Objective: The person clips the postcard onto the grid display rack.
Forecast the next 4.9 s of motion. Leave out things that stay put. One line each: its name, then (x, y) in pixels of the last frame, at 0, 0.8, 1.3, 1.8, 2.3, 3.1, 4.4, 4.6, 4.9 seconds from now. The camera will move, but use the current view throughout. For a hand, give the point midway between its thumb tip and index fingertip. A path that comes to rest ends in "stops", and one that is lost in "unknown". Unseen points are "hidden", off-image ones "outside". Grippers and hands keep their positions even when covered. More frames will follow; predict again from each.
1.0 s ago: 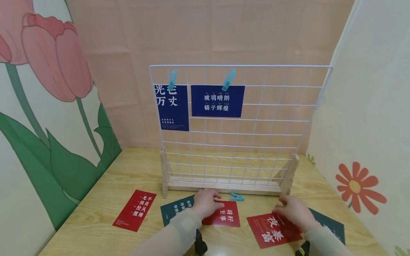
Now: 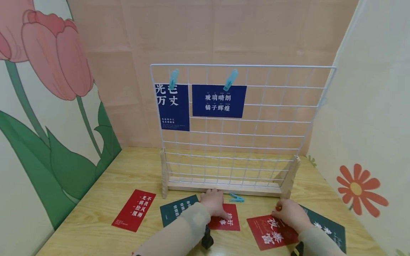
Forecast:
red postcard reading 好事将至: (222, 217) (222, 217) (220, 216) (219, 206) (220, 199) (228, 188) (241, 176) (241, 173) (244, 166)
red clothespin: hidden hidden hidden hidden hidden (272, 182) (275, 147) (274, 145) (276, 137)
left hand: (234, 209) (234, 211) (232, 202) (229, 185) (227, 177) (226, 172) (235, 159) (235, 156) (237, 150)
right hand: (281, 212) (282, 212) (282, 213) (281, 213) (279, 200) (279, 176) (286, 145) (287, 141) (288, 134)

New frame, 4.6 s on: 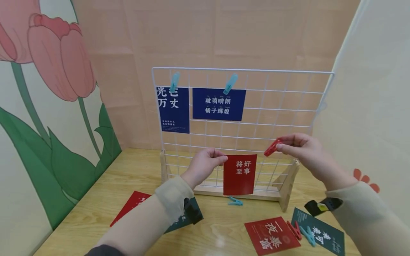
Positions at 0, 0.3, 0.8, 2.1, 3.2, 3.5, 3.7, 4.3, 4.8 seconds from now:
red postcard reading 好事将至: (240, 175) (242, 168) (245, 158) (256, 130) (259, 117) stops
red clothespin: (273, 148) (275, 140) (280, 129) (289, 95) (280, 81) (278, 82) (277, 82) (276, 84) (274, 85)
left hand: (234, 158) (236, 152) (241, 140) (253, 111) (256, 97) (256, 96) (256, 96) stops
right hand: (285, 144) (286, 138) (291, 125) (302, 90) (292, 76) (291, 75) (291, 75) (290, 75) (289, 77)

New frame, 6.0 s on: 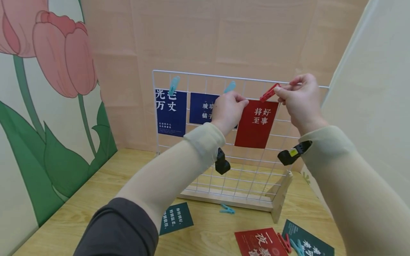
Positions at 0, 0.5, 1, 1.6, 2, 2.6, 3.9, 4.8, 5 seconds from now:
left hand: (255, 100) (256, 101) (256, 101) (254, 100) (255, 102) (243, 122) (210, 208) (228, 228) (232, 229)
right hand: (291, 84) (288, 84) (287, 86) (285, 85) (285, 86) (305, 105) (272, 214) (318, 245) (322, 246)

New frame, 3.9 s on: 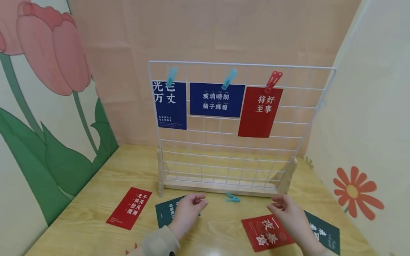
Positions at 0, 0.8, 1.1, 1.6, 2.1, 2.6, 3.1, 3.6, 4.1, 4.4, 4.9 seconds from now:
red postcard reading 一夜暴富: (268, 232) (268, 232) (268, 232) (268, 232) (268, 232) (269, 232) (248, 234) (242, 237) stops
light blue clothespin: (305, 234) (305, 234) (305, 234) (307, 228) stops
left hand: (214, 199) (233, 218) (238, 219) (243, 223) (258, 216) (273, 220) (254, 223) (254, 219) (255, 222) stops
right hand: (277, 202) (322, 230) (327, 230) (315, 228) (322, 232) (317, 230) stops

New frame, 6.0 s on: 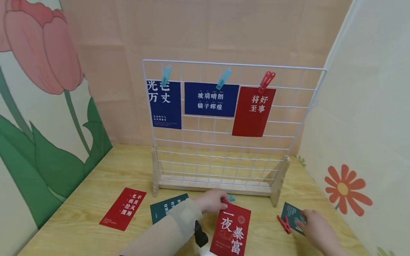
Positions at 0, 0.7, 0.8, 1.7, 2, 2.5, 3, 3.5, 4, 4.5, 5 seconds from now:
red postcard reading 一夜暴富: (231, 231) (219, 213) (216, 213) (182, 183) (176, 173) (171, 158) (170, 156) stops
light blue clothespin: (299, 223) (257, 201) (250, 198) (209, 170) (201, 162) (190, 151) (183, 145) (178, 141) (173, 139) stops
left hand: (236, 206) (217, 194) (213, 192) (178, 165) (172, 156) (167, 145) (165, 141) stops
right hand: (304, 221) (262, 190) (257, 188) (218, 167) (210, 158) (198, 149) (190, 144) (186, 138) (180, 138) stops

